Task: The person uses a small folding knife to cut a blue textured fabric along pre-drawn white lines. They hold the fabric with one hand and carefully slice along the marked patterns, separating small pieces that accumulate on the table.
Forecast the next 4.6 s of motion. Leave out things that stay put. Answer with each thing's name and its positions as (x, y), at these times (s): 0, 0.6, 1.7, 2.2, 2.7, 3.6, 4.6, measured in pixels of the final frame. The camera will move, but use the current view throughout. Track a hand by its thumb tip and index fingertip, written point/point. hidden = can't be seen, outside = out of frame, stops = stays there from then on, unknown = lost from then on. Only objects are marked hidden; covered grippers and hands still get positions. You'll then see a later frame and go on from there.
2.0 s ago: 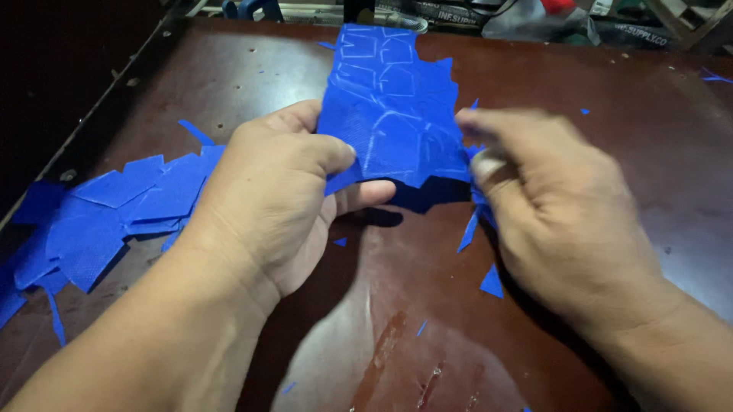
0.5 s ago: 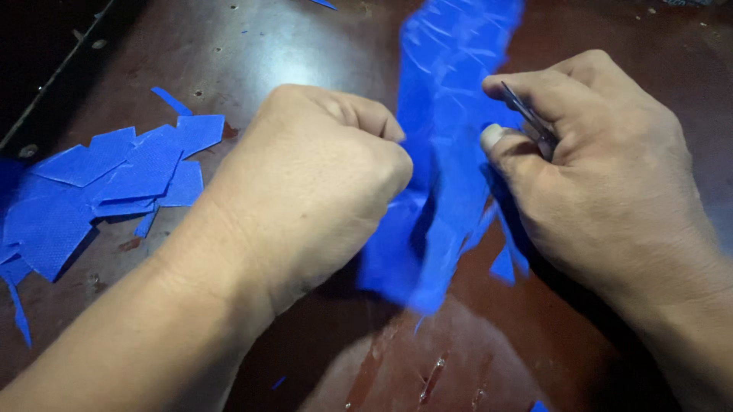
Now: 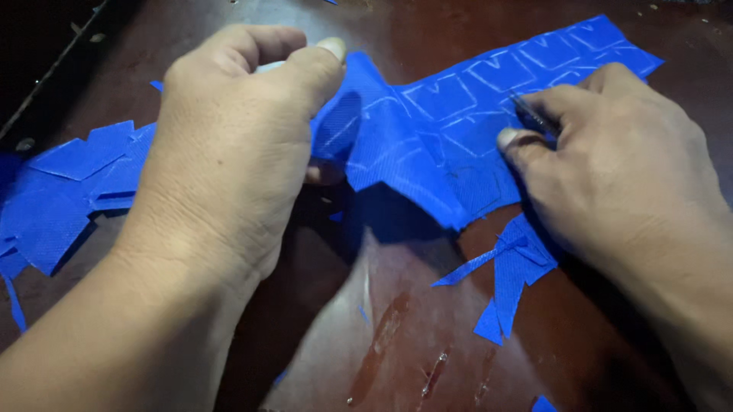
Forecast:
blue fabric sheet with white outlines: (452, 126) (459, 125) (447, 70) (430, 63) (420, 46) (477, 48) (470, 41)
black thread snips: (534, 116) (561, 98) (517, 164) (514, 182) (526, 157) (475, 71) (478, 131)
left hand: (334, 47)/(325, 44) (421, 118)/(361, 134) (423, 76)/(413, 81) (399, 95)/(391, 87) (415, 81)/(402, 51) (350, 107)/(350, 106) (368, 111)/(383, 86)
right hand: (514, 132)/(523, 110) (540, 116)/(556, 96) (503, 98)/(465, 102) (488, 100)/(438, 139) (521, 91)/(450, 115) (491, 88)/(448, 110) (490, 157)/(444, 139)

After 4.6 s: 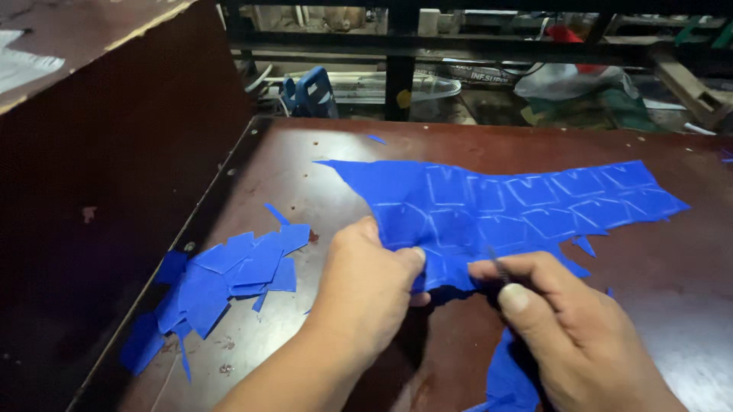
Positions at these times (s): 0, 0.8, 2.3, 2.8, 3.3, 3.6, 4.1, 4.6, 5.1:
blue fabric sheet with white outlines: (487, 215) (445, 206) (445, 223) (440, 231) (441, 228) (440, 229) (439, 244) (449, 234) (446, 232)
black thread snips: (499, 268) (546, 337) (510, 324) (509, 323) (509, 323) (508, 327) (511, 339) (528, 312) (537, 310)
left hand: (419, 257)/(429, 237) (414, 232)/(409, 222) (434, 245)/(418, 238) (438, 248)/(425, 242) (439, 248)/(423, 237) (435, 245)/(425, 233) (444, 254)/(418, 259) (438, 242)/(410, 244) (429, 254)/(432, 246)
right hand: (508, 289)/(476, 269) (542, 294)/(516, 262) (490, 262)/(474, 279) (487, 256)/(487, 298) (488, 262)/(497, 298) (485, 264)/(491, 306) (487, 262)/(475, 327) (498, 256)/(457, 280) (497, 234)/(457, 263)

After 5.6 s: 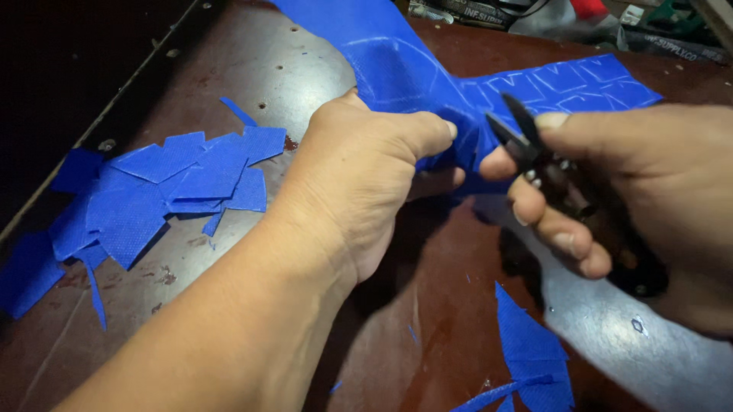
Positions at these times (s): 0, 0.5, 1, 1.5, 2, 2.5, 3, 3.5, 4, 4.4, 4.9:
blue fabric sheet with white outlines: (464, 94) (467, 81) (481, 81) (493, 77) (487, 82) (506, 60) (514, 61) (519, 61) (503, 77) (499, 80) (494, 83)
black thread snips: (570, 195) (549, 208) (539, 194) (528, 199) (531, 206) (532, 200) (530, 203) (526, 204) (530, 207) (539, 199) (535, 195)
left hand: (456, 136)/(440, 114) (458, 139)/(424, 125) (466, 142)/(444, 134) (463, 153)/(459, 155) (462, 115)/(452, 121) (464, 124)/(460, 128) (472, 149)/(467, 146) (488, 136)/(480, 143) (474, 130)/(457, 138) (458, 105)/(456, 111) (457, 114)/(463, 110)
right hand: (538, 79)/(475, 139) (518, 118)/(463, 162) (513, 136)/(499, 193) (498, 137)/(499, 207) (494, 140)/(497, 209) (508, 141)/(495, 213) (509, 144)/(490, 218) (511, 146)/(490, 203) (511, 146)/(484, 225) (514, 141)/(493, 221) (504, 135)/(505, 209)

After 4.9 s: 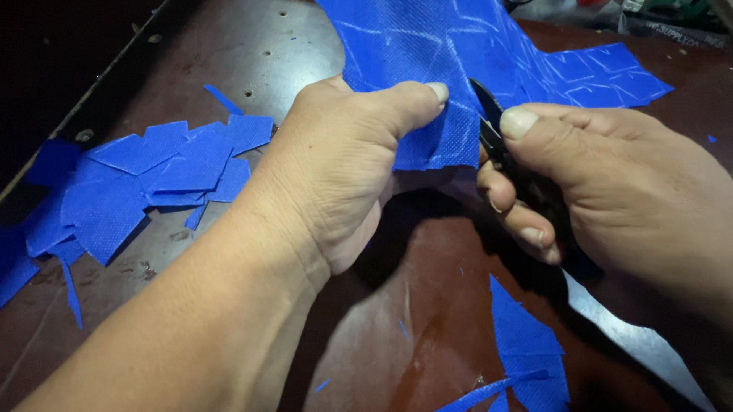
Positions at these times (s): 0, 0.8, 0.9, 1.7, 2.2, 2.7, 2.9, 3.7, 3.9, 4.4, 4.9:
blue fabric sheet with white outlines: (487, 63) (485, 67) (485, 67) (452, 103) (465, 118) (468, 100) (464, 99) (459, 72) (459, 74) (463, 69) (498, 62)
black thread snips: (530, 183) (529, 189) (529, 189) (527, 150) (551, 147) (562, 141) (559, 139) (530, 190) (529, 188) (529, 187) (507, 175)
left hand: (448, 97)/(454, 93) (449, 111)/(461, 113) (451, 119)/(462, 110) (434, 139)/(428, 107) (421, 163)/(434, 136) (422, 107)/(433, 101) (414, 88)/(420, 82) (415, 85)/(405, 96) (413, 83)/(401, 89) (416, 87)/(405, 91) (422, 115)/(425, 99)
right hand: (498, 120)/(499, 198) (492, 129)/(477, 176) (494, 125)/(479, 178) (519, 67)/(479, 103) (570, 79)/(517, 108) (583, 76)/(538, 101) (577, 73)/(535, 97) (510, 122)/(461, 176) (502, 121)/(458, 180) (499, 123)/(457, 174) (474, 115)/(456, 166)

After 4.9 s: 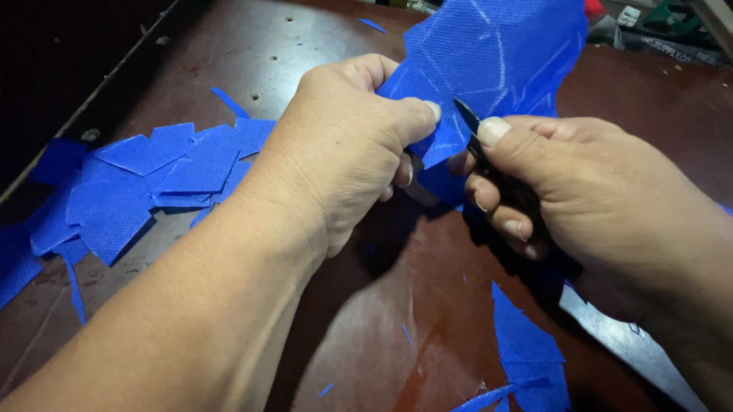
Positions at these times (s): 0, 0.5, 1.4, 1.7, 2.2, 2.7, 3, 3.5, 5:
blue fabric sheet with white outlines: (504, 74) (505, 76) (496, 77) (495, 77) (498, 74) (497, 72) (490, 71) (481, 74) (474, 94)
black thread snips: (510, 183) (509, 187) (503, 187) (502, 188) (501, 187) (502, 188) (499, 184) (500, 186) (488, 177)
left hand: (429, 123)/(432, 108) (430, 122)/(431, 108) (433, 85)/(423, 99) (430, 93)/(425, 101) (437, 106)/(430, 111) (433, 85)/(425, 114) (436, 88)/(423, 115) (433, 81)/(421, 118) (444, 100)/(428, 128)
right hand: (478, 124)/(459, 174) (485, 127)/(470, 174) (475, 127)/(459, 179) (473, 130)/(463, 183) (471, 126)/(484, 180) (473, 129)/(483, 183) (470, 122)/(479, 173) (470, 123)/(478, 174) (458, 116)/(468, 168)

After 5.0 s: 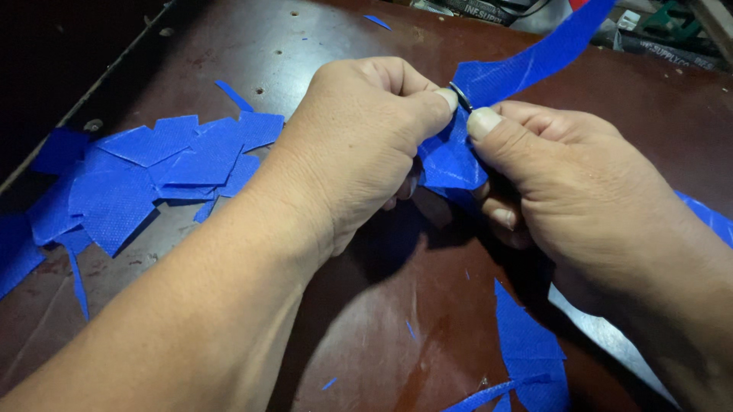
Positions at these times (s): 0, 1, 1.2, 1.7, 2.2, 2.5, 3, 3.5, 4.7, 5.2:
blue fabric sheet with white outlines: (481, 92) outside stops
black thread snips: (495, 174) (526, 158) (535, 157) (535, 168) (539, 176) (538, 176) (534, 174) (533, 178) (535, 175) (550, 176)
small blue fabric piece: hidden (440, 101) (428, 89) (439, 102) (439, 109) (438, 108) (432, 104) (426, 104) (436, 78) (416, 86)
left hand: (453, 96)/(437, 124) (437, 117)/(438, 92) (435, 118)/(427, 95) (429, 120)/(432, 99) (425, 125)/(430, 107) (427, 125)/(428, 104) (422, 128)/(424, 107) (418, 122)/(431, 54) (437, 85)/(411, 92) (418, 105)/(414, 70)
right hand: (466, 113)/(475, 165) (521, 88)/(490, 134) (561, 75)/(481, 122) (538, 100)/(492, 113) (549, 99)/(501, 115) (543, 105)/(500, 118) (535, 109)/(495, 119) (535, 107)/(494, 122) (534, 116)/(492, 126) (574, 107)/(510, 118)

